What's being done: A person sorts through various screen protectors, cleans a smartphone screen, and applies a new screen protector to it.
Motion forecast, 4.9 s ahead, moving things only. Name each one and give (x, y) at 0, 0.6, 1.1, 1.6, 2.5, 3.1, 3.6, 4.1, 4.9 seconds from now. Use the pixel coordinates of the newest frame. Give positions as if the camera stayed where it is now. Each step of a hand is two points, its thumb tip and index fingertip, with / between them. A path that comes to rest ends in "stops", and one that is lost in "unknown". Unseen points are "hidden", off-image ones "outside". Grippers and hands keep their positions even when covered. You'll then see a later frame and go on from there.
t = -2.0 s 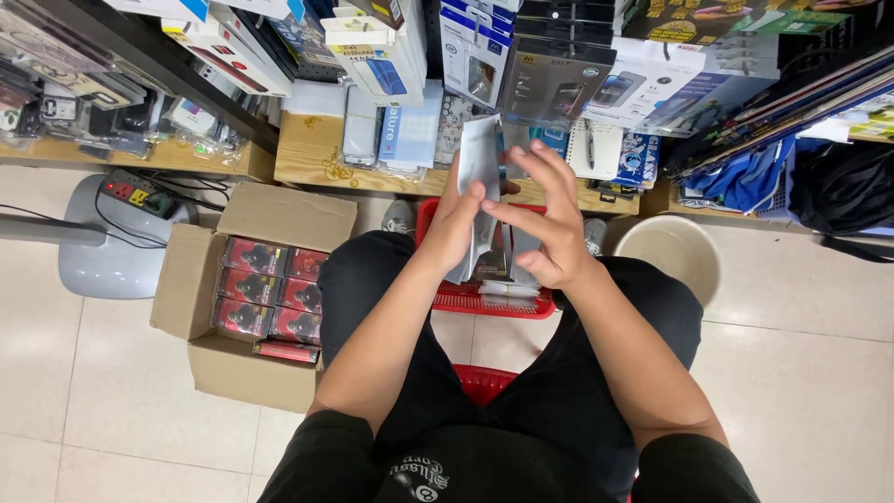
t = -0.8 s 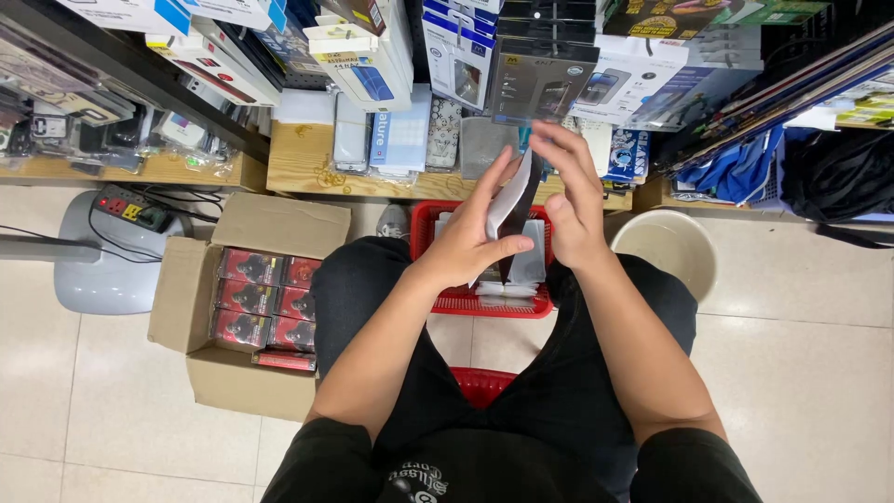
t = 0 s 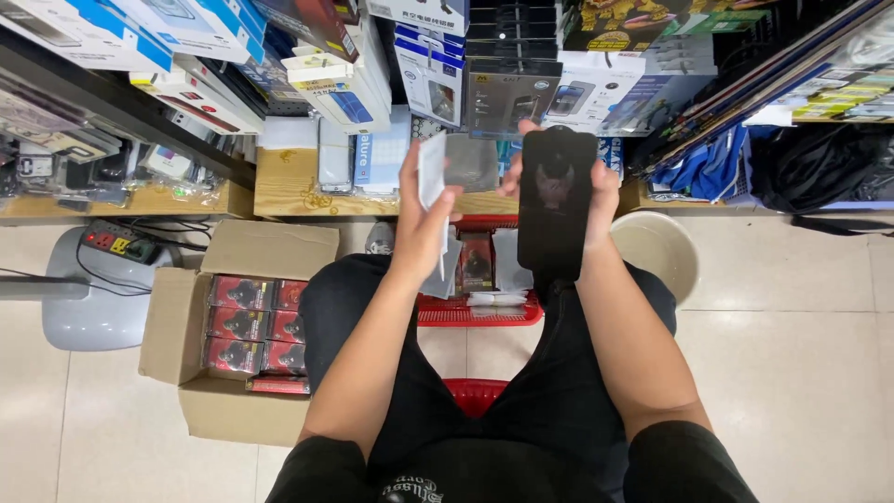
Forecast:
white paper sleeve: (433, 182) (415, 193) (424, 197) (428, 201) (475, 206) (479, 287) (487, 229) (476, 233) (481, 246)
black screen protector with eagle print: (556, 203) (546, 182) (546, 187) (544, 203) (508, 175) (525, 224) (546, 217) (535, 217) (587, 189)
left hand: (456, 193)/(423, 144) (400, 175)/(419, 151) (408, 176)/(418, 153) (417, 181)/(424, 156) (506, 225)/(471, 162) (484, 218)/(545, 235) (486, 199)/(498, 210) (486, 206)/(476, 216) (481, 215)/(481, 211)
right hand: (599, 166)/(527, 127) (607, 149)/(541, 110) (601, 144)/(531, 130) (605, 166)/(530, 134) (513, 167)/(530, 119) (594, 159)/(531, 119) (624, 158)/(528, 148) (580, 154)/(516, 151) (679, 123)/(600, 109)

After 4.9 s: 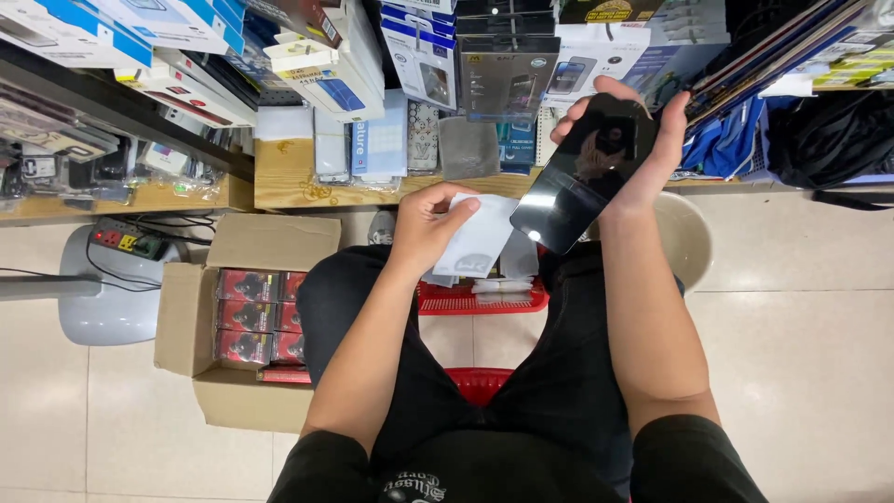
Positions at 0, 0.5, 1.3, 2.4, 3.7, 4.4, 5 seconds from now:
white paper sleeve: (476, 235) (490, 223) (492, 268) (494, 254) (462, 217) (459, 248) (441, 255)
black screen protector with eagle print: (584, 173) (587, 172) (564, 194) (517, 179) hidden hidden hidden
left hand: (475, 202)/(475, 198) (487, 220)/(486, 217) (508, 243)/(511, 237) (478, 197)/(487, 219) (448, 177)/(447, 175) (385, 170)/(373, 149) (383, 171)/(376, 153)
right hand: (682, 97)/(595, 85) (689, 107)/(603, 90) (630, 123)/(545, 129) (564, 135)/(504, 143) (477, 190)/(473, 167) (468, 244)/(468, 243) (453, 252)/(459, 251)

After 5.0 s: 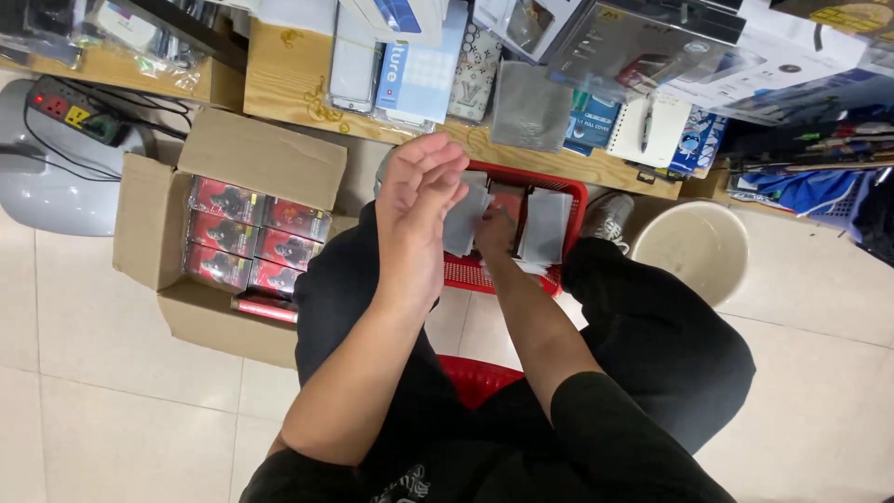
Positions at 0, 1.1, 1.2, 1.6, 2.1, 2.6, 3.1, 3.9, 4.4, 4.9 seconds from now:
white paper sleeve: (545, 226) (545, 226) (542, 213) (542, 209) (533, 145) (483, 220) (505, 232) (564, 300) (573, 310) (595, 351)
black screen protector with eagle print: hidden hidden hidden hidden hidden hidden (513, 105) (619, 201) (626, 208) (672, 255)
left hand: (452, 177)/(442, 140) (519, 204)/(522, 186) (520, 204)/(524, 189) (528, 203)/(530, 186) (531, 184)/(506, 128) (429, 173)/(521, 142) (453, 195)/(553, 182) (550, 245)/(606, 266) (551, 254)/(615, 273) (558, 274)/(636, 332)
right hand: (472, 217)/(478, 216) (531, 230)/(550, 220) (527, 230)/(545, 218) (532, 226)/(544, 218) (528, 187)/(538, 159) (487, 284)/(509, 248) (515, 279)/(525, 266) (624, 231)/(632, 229) (654, 228)/(653, 213) (764, 278)/(653, 185)

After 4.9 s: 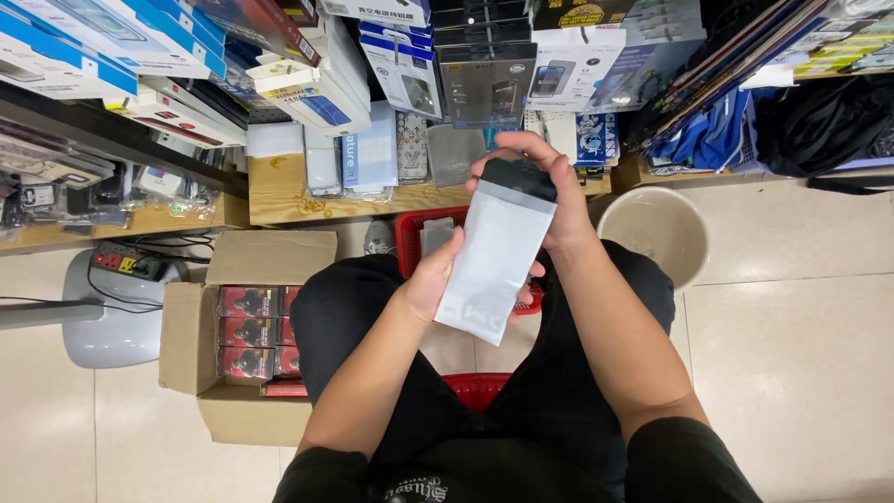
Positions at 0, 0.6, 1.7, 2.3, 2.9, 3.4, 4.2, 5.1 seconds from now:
white paper sleeve: (494, 263) (474, 276) (427, 124) (418, 131) (367, 110) (412, 126) (333, 104) (429, 138)
black screen protector with eagle print: (518, 179) (597, 146) (438, 196) (434, 204) (394, 185) (428, 199) (370, 174) (437, 211)
left hand: (457, 222)/(534, 251) (465, 285)/(509, 269) (395, 174)/(472, 170) (397, 181)/(451, 166) (340, 163)/(425, 145) (388, 179)/(450, 169) (314, 156)/(391, 131) (394, 179)/(464, 173)
right hand: (566, 166)/(494, 142) (693, 78)/(630, 67) (505, 124)/(508, 155) (443, 216)/(428, 141) (445, 290)/(409, 236) (439, 242)/(420, 171) (432, 295)/(395, 249) (463, 272)/(422, 219)

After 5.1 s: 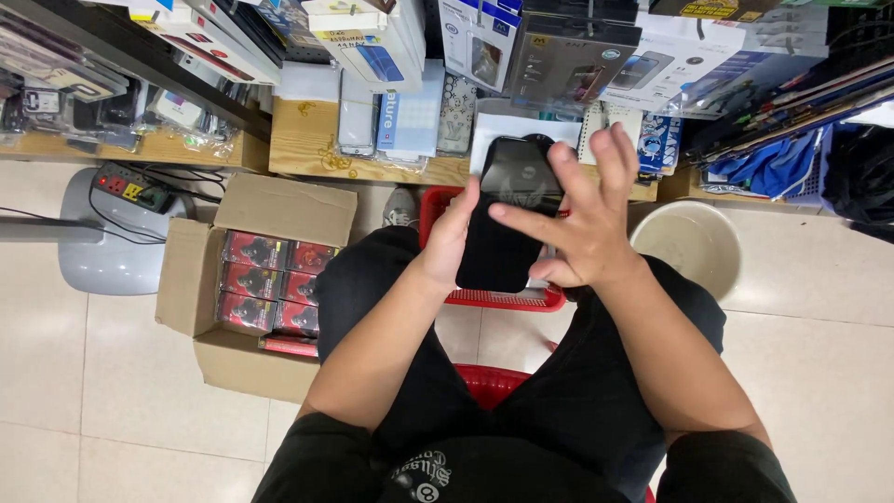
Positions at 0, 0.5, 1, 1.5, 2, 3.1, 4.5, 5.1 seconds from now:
white paper sleeve: (514, 127) (510, 121) (541, 149) (513, 127) (508, 124) (423, 208) (445, 204) (484, 204)
black screen protector with eagle print: (508, 212) (512, 208) (530, 228) (517, 214) (511, 218) (446, 156) (459, 162) (503, 196)
left hand: (466, 168)/(548, 175) (468, 165)/(536, 166) (503, 187)/(555, 181) (479, 180)/(553, 181) (484, 166)/(534, 174) (399, 127)/(453, 99) (412, 129)/(465, 123) (478, 147)/(479, 103)
right hand: (529, 287)/(490, 219) (508, 300)/(471, 223) (544, 254)/(523, 166) (581, 225)/(573, 132) (570, 233)/(558, 142) (501, 295)/(480, 220) (511, 294)/(494, 228) (526, 281)/(491, 212)

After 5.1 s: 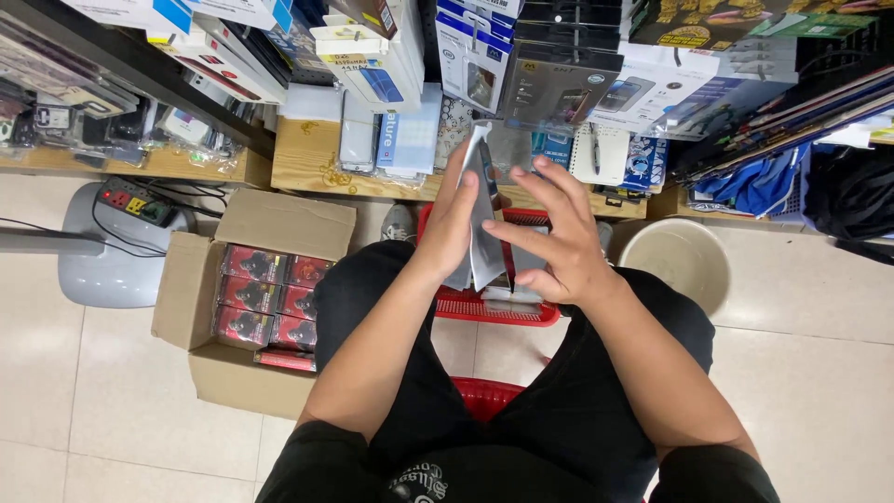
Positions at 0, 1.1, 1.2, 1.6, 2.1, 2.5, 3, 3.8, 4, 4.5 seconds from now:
white paper sleeve: (478, 217) (525, 223) (527, 220) (471, 200) (476, 200) (481, 203) (482, 202) (525, 207) (529, 213) (534, 216)
black screen protector with eagle print: (496, 210) (547, 218) (550, 218) (613, 213) (605, 207) (600, 210) (592, 209) (608, 192) (603, 193) (553, 204)
left hand: (472, 162)/(473, 124) (552, 274)/(515, 164) (554, 276)/(518, 164) (493, 186)/(442, 128) (489, 187)/(446, 130) (489, 192)/(453, 137) (492, 193)/(458, 139) (547, 233)/(512, 165) (555, 244)/(521, 171) (557, 240)/(534, 171)
right hand: (517, 288)/(484, 224) (549, 219)/(553, 149) (552, 222)/(553, 149) (690, 162)/(626, 111) (681, 160)/(627, 114) (672, 159)/(619, 116) (660, 169)/(598, 119) (678, 149)/(621, 109) (670, 154)/(625, 106) (577, 168)/(590, 118)

